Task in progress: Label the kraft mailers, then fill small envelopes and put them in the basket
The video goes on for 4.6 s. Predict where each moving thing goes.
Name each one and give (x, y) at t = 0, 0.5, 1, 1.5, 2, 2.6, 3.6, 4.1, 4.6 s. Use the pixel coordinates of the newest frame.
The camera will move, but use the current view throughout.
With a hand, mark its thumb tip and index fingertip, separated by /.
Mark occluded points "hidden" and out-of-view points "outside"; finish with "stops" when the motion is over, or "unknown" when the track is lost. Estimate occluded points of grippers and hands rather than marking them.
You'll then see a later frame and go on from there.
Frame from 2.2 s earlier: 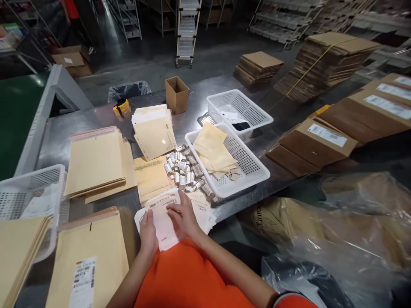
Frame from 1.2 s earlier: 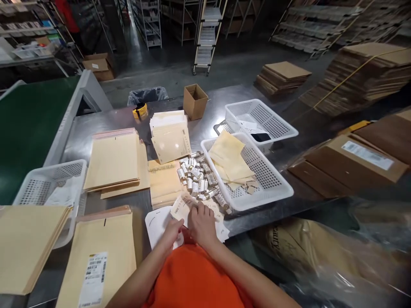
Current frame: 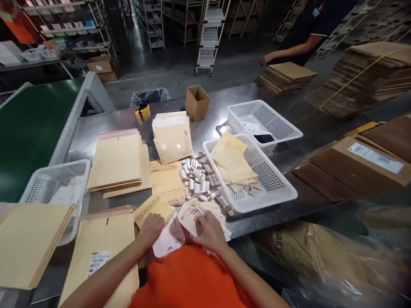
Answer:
small yellow envelope: (153, 211) (153, 215) (100, 188) (156, 219) (154, 220) (154, 214) (159, 246) (162, 245) (160, 235)
printed translucent paper sleeve: (191, 216) (195, 218) (191, 216) (195, 219) (183, 221) (175, 229) hidden hidden hidden
left hand: (160, 222)/(161, 228) (159, 221)/(163, 226) (112, 188)/(98, 202) (170, 232)/(172, 232) (172, 231)/(172, 229) (166, 224)/(168, 222) (173, 216)/(170, 216) (177, 217)/(176, 223) (187, 221)/(191, 225)
right hand: (193, 234)/(197, 224) (195, 237)/(202, 227) (193, 236)/(198, 225) (196, 238)/(203, 228) (192, 236)/(191, 228) (183, 237)/(178, 232) (186, 249)/(164, 219) (182, 253)/(163, 222) (189, 233)/(185, 234)

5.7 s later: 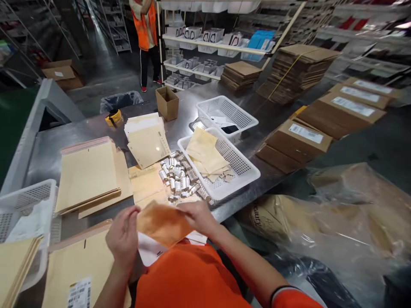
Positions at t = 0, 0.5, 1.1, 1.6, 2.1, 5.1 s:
small yellow envelope: (164, 222) (206, 154) stops
stack of white rounded cards: (150, 249) (152, 235) (147, 238) (150, 234) (151, 236) (155, 241)
printed translucent paper sleeve: hidden (192, 218) (192, 218) (192, 218) (192, 220) (184, 213)
left hand: (134, 214)/(136, 210) (147, 233)/(133, 238) (135, 235)/(129, 231) (141, 231)/(136, 224) (143, 232)/(137, 227) (148, 196)/(146, 197)
right hand: (183, 212)/(179, 219) (224, 174)/(224, 171) (225, 179)/(225, 176) (207, 211)/(207, 211) (206, 209)/(206, 213) (182, 231)/(188, 222)

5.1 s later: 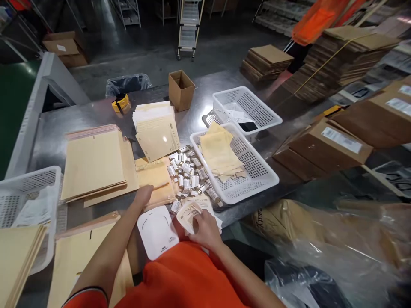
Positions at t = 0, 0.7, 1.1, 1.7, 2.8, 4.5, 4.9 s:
small yellow envelope: (153, 177) (141, 220) (141, 219) (142, 217) (161, 237) (223, 152) (223, 152)
printed translucent paper sleeve: (191, 214) (178, 218) (167, 227) hidden hidden hidden hidden
left hand: (154, 192)/(152, 192) (158, 233)/(161, 234) unknown
right hand: (189, 232)/(196, 224) (182, 235)/(185, 227) (174, 234)/(176, 234) (174, 241)/(168, 207) (196, 232)/(183, 221) (219, 191)/(218, 186) (204, 214)/(210, 209)

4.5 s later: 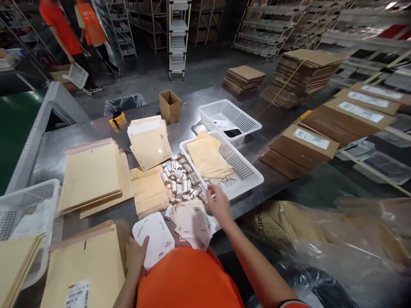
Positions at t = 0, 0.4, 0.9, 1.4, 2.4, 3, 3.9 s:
stack of white rounded cards: (153, 239) (151, 240) (147, 236) (140, 231) (164, 231) (139, 235) (147, 235)
printed translucent paper sleeve: (193, 222) (192, 220) (194, 221) (167, 225) (163, 225) (160, 229) (177, 208)
left hand: (147, 234)/(137, 235) (140, 241)/(133, 240) (133, 232)/(132, 227) (151, 220)/(154, 217) (146, 219)/(144, 219) (148, 222)/(150, 220) (172, 223)/(172, 221)
right hand: (206, 191)/(206, 187) (197, 217)/(203, 212) (205, 212)/(204, 213) (184, 212)/(183, 216) (238, 171)/(234, 175) (169, 222)/(169, 223) (178, 223)/(183, 214)

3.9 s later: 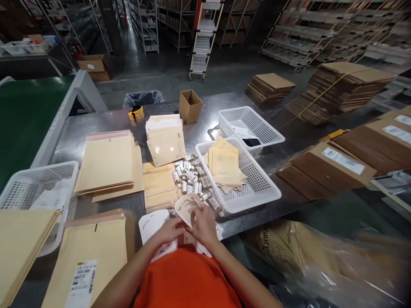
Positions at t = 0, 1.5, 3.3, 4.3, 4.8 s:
small yellow envelope: (161, 185) (147, 222) (156, 234) (172, 232) (229, 161)
printed translucent paper sleeve: (188, 209) (170, 233) hidden hidden hidden
left hand: (180, 222)/(181, 221) (160, 236)/(163, 235) (183, 226)/(181, 232) (158, 222)/(166, 223) (152, 230)/(143, 226)
right hand: (186, 224)/(192, 216) (177, 244)/(179, 240) (184, 241)/(179, 233) (185, 230)/(182, 215) (239, 184)/(241, 177)

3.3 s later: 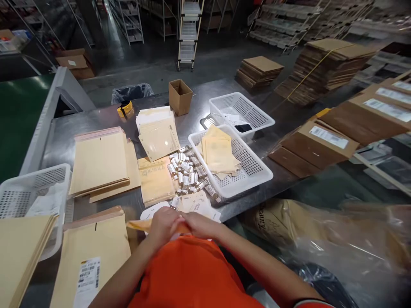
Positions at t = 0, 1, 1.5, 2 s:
small yellow envelope: (157, 226) (172, 222) (223, 148) (228, 161)
stack of white rounded cards: (153, 214) (153, 214) (161, 227) (158, 227)
printed translucent paper sleeve: hidden hidden (204, 216) (196, 213)
left hand: (181, 214)/(180, 221) (156, 214)/(164, 214) (153, 223)/(145, 220) (146, 228)/(141, 228)
right hand: (184, 229)/(179, 222) (183, 218)/(180, 205) (233, 169)/(235, 163) (203, 214)/(203, 206)

